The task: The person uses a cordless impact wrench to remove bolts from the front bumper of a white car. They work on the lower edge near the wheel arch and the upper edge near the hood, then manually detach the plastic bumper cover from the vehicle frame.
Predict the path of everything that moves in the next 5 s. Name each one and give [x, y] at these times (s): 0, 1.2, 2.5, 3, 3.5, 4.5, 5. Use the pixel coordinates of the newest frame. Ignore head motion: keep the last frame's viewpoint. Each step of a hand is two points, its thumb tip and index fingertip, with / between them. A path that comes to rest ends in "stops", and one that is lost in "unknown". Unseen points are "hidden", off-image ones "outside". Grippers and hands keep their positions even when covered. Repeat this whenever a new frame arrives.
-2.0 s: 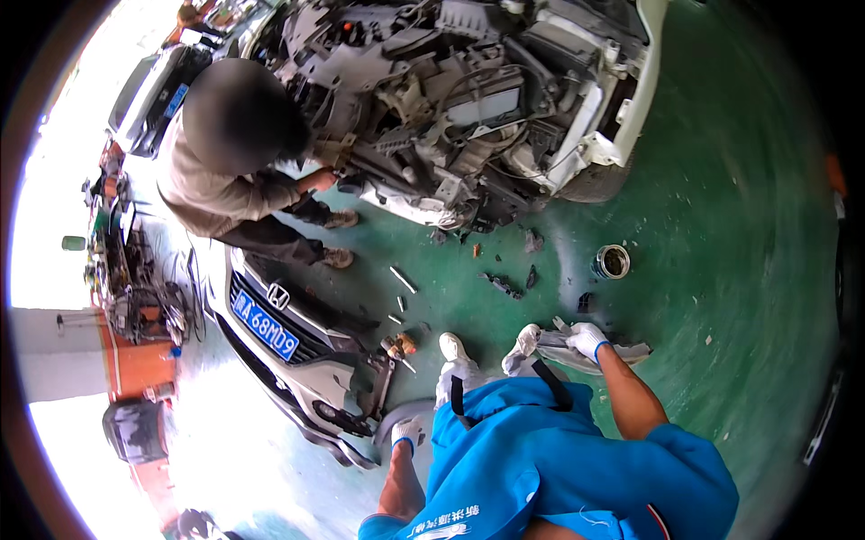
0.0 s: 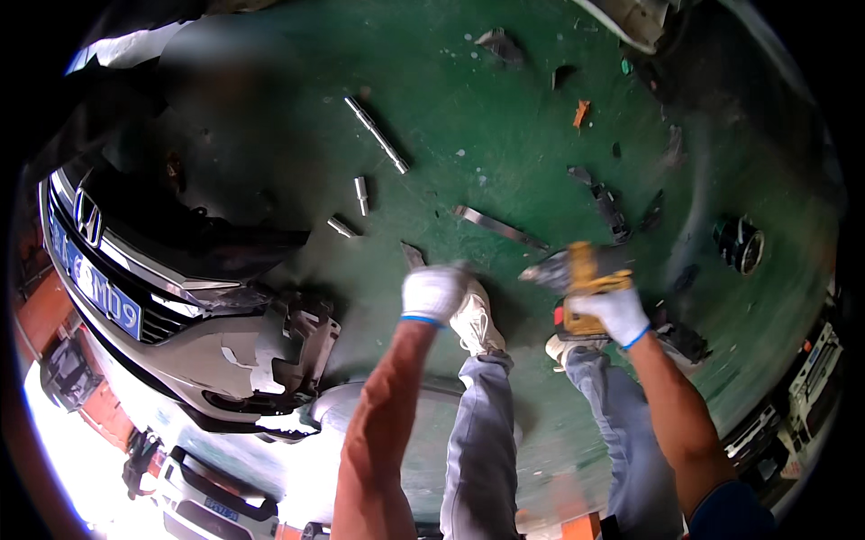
yellow and black cordless impact wrench: [581, 274] [743, 444] hidden hidden hidden hidden [831, 372]
left hand: [462, 286]/[458, 271] [586, 407]/[612, 376] unknown
right hand: [572, 305]/[576, 288] [647, 457]/[640, 420] unknown

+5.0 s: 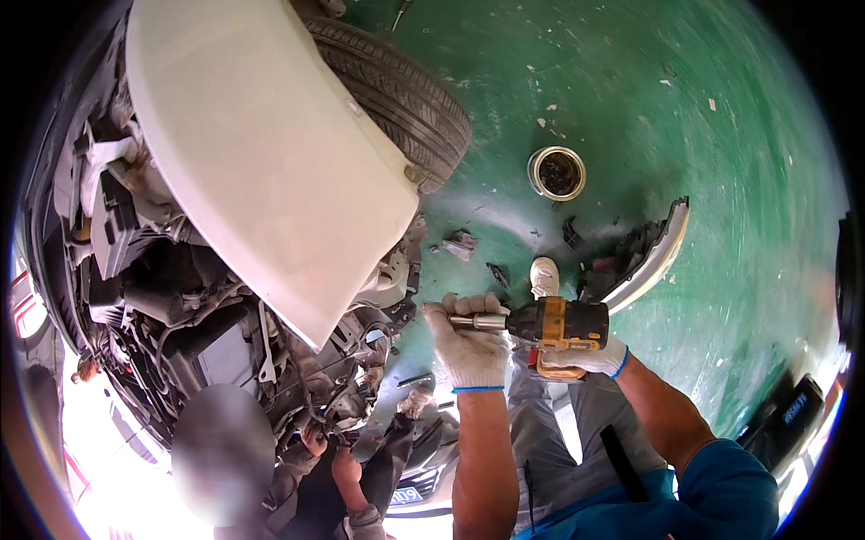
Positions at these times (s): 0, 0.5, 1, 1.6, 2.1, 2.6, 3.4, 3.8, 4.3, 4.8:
yellow and black cordless impact wrench: [560, 325] [627, 315] [670, 342] [624, 317] [636, 330] [640, 338] [653, 338] [644, 345] [639, 346] [635, 348]
silver deep socket: [478, 321] hidden hidden [571, 272] [538, 280] hidden hidden hidden [578, 200] [570, 234]
left hand: [428, 304]/[449, 300] [510, 226]/[521, 227] [564, 191]/[565, 207] [552, 249]/[551, 233] [543, 238]/[543, 234] [576, 202]/[573, 207] [580, 189]/[579, 197] [579, 183]/[579, 190] [591, 196]/[586, 200] [586, 192]/[573, 198]
right hand: [549, 362]/[540, 331] [599, 343]/[600, 317] [643, 358]/[649, 329] [599, 342]/[598, 314] [615, 354]/[615, 329] [618, 358]/[619, 338] [639, 353]/[632, 334] [627, 361]/[623, 349] [619, 363]/[620, 346] [613, 366]/[614, 346]

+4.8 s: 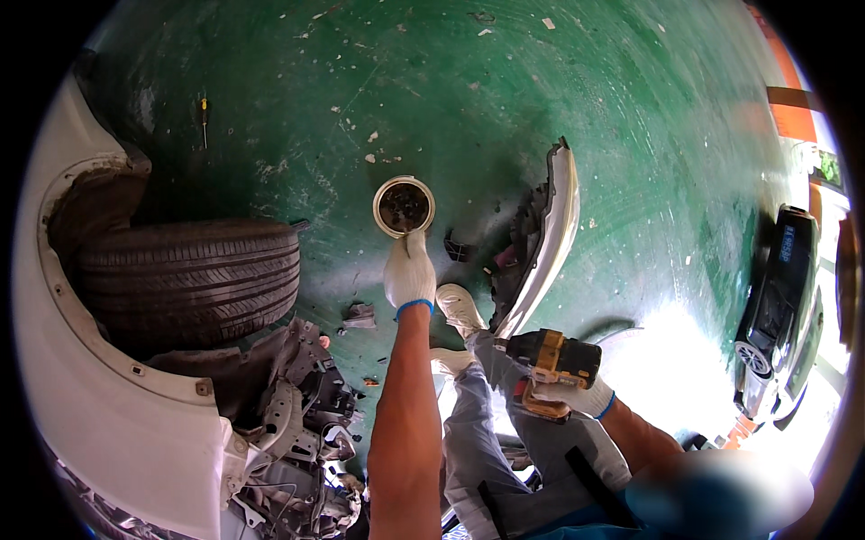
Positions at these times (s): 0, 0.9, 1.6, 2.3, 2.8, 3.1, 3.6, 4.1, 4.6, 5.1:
yellow and black cordless impact wrench: [554, 360] [502, 391] [342, 406] [285, 346] [296, 340] [312, 333] [337, 334] [443, 338] [449, 362] [504, 360]
silver deep socket: [411, 298] [418, 397] [260, 445] [257, 421] [256, 405] [275, 379] [284, 386] [365, 383] [358, 403] [406, 395]
left hand: [418, 232]/[414, 240] [386, 386]/[387, 372] [262, 436]/[267, 409] [238, 428]/[227, 398] [235, 441]/[231, 412] [239, 427]/[233, 404] [242, 435]/[238, 415] [274, 439]/[273, 412] [245, 431]/[229, 423] [307, 415]/[302, 411]
right hand: [535, 394]/[530, 369] [490, 425]/[481, 397] [354, 453]/[346, 433] [315, 387]/[304, 362] [326, 386]/[311, 362] [342, 382]/[325, 351] [357, 383]/[340, 353] [434, 359]/[417, 373] [445, 397]/[423, 370] [497, 407]/[480, 375]

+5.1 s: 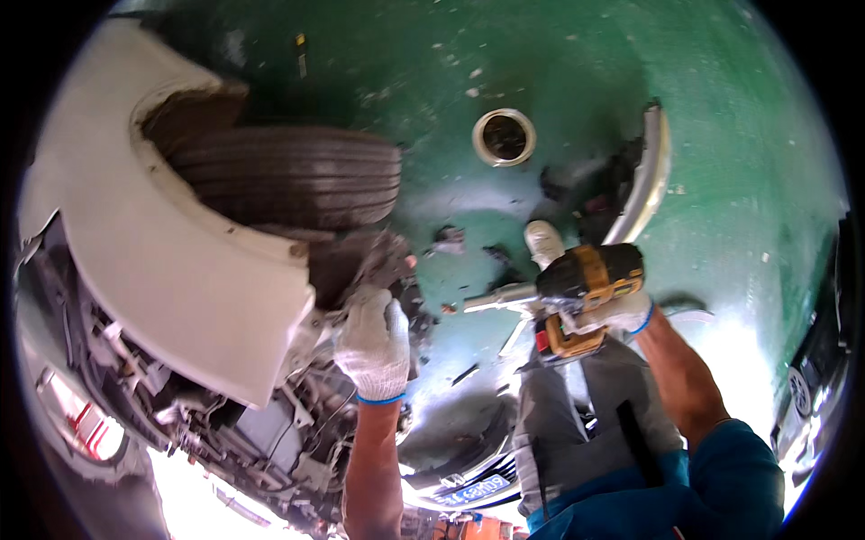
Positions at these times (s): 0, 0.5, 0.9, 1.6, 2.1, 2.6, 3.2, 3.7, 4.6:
yellow and black cordless impact wrench: [587, 282] [642, 314] [637, 342] [584, 496] [757, 420] [826, 241] [166, 4] [78, 202] [58, 321]
silver deep socket: [489, 301] [554, 313] [543, 333] [447, 470] [622, 410] [660, 214] [130, 237] [97, 277] hidden
left hand: [391, 300]/[387, 295] [488, 267]/[464, 249] [483, 428]/[474, 421] [429, 411]/[415, 397] [320, 308]/[303, 309] [317, 334]/[300, 331] [230, 353]/[224, 335] [148, 282]/[140, 267] [141, 275]/[138, 270]
right hand: [573, 329]/[562, 294] [625, 353]/[613, 307] [622, 368]/[600, 355] [560, 523]/[530, 482] [697, 471]/[686, 441] [785, 348]/[766, 281] [171, 210]/[183, 147] [93, 223]/[100, 201] [43, 284]/[44, 267]

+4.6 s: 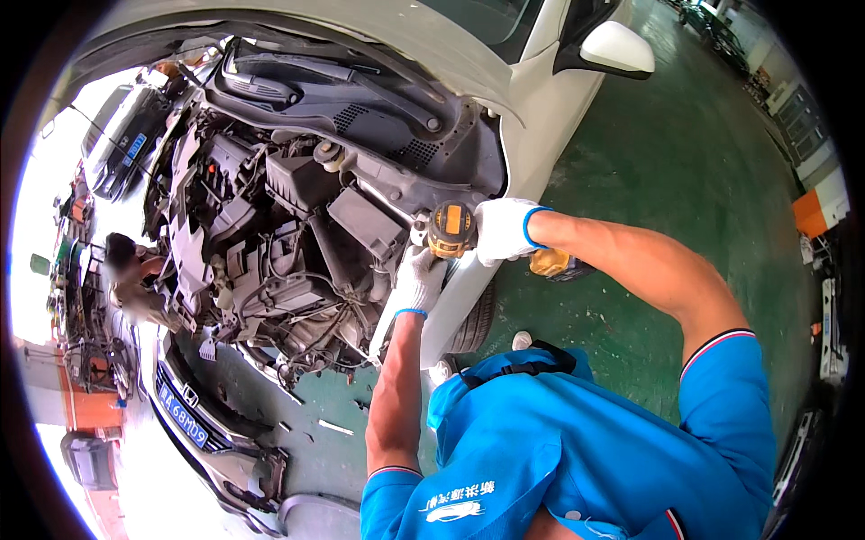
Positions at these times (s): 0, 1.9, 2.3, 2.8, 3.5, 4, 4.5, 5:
yellow and black cordless impact wrench: [456, 231] [592, 275] [585, 281] [581, 291] [592, 282] [537, 227] [506, 203] [494, 206]
silver deep socket: hidden [547, 314] [555, 327] [567, 342] [551, 313] [486, 234] [457, 203] [454, 205]
left hand: [444, 264]/[443, 250] [514, 348]/[502, 326] [553, 349]/[536, 337] [551, 382]/[543, 374] [505, 369]/[496, 365] [418, 248]/[398, 242] [421, 234]/[406, 218] [418, 229]/[415, 221]
right hand: [491, 256]/[498, 252] [609, 298]/[581, 295] [606, 304]/[581, 303] [607, 308]/[575, 311] [602, 306]/[581, 301] [540, 249]/[528, 242] [505, 225]/[505, 223] [492, 230]/[498, 229]

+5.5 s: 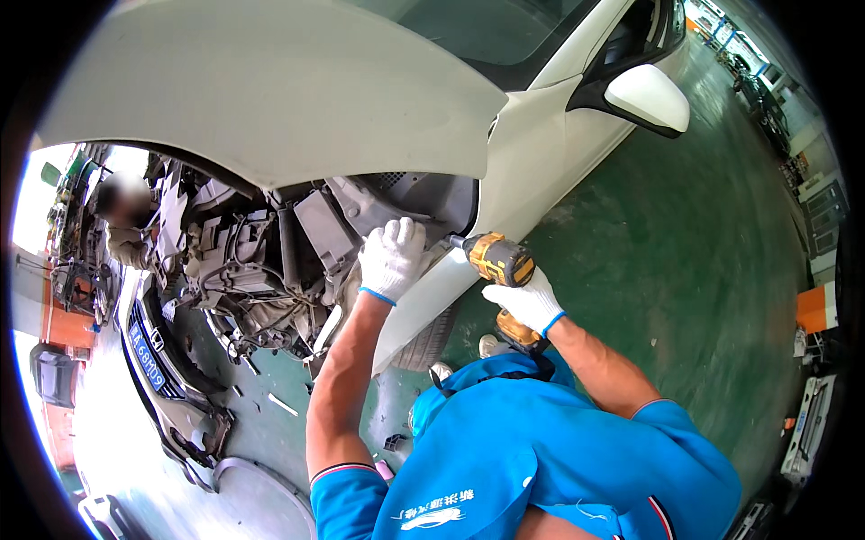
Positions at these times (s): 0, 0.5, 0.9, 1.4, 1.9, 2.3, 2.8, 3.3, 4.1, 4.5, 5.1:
yellow and black cordless impact wrench: [500, 262] [500, 267] [479, 246] [494, 255] [507, 249] [491, 240] [498, 248] [502, 254] [495, 235] [503, 238] [511, 221]
left hand: [428, 251]/[419, 232] [429, 244]/[424, 241] [434, 245]/[428, 233] [422, 251]/[423, 228] [422, 251]/[421, 232] [422, 251]/[422, 240] [430, 253]/[430, 231] [441, 240]/[432, 237] [440, 242]/[435, 241] [431, 248]/[428, 234] [433, 245]/[421, 228]
right hand: [487, 290]/[496, 273] [486, 293]/[497, 276] [493, 264]/[497, 259] [497, 277]/[507, 265] [489, 280]/[496, 274] [496, 269]/[508, 254] [507, 267]/[508, 250] [509, 273]/[508, 252] [506, 252]/[510, 238] [510, 259]/[515, 240] [524, 243]/[517, 218]

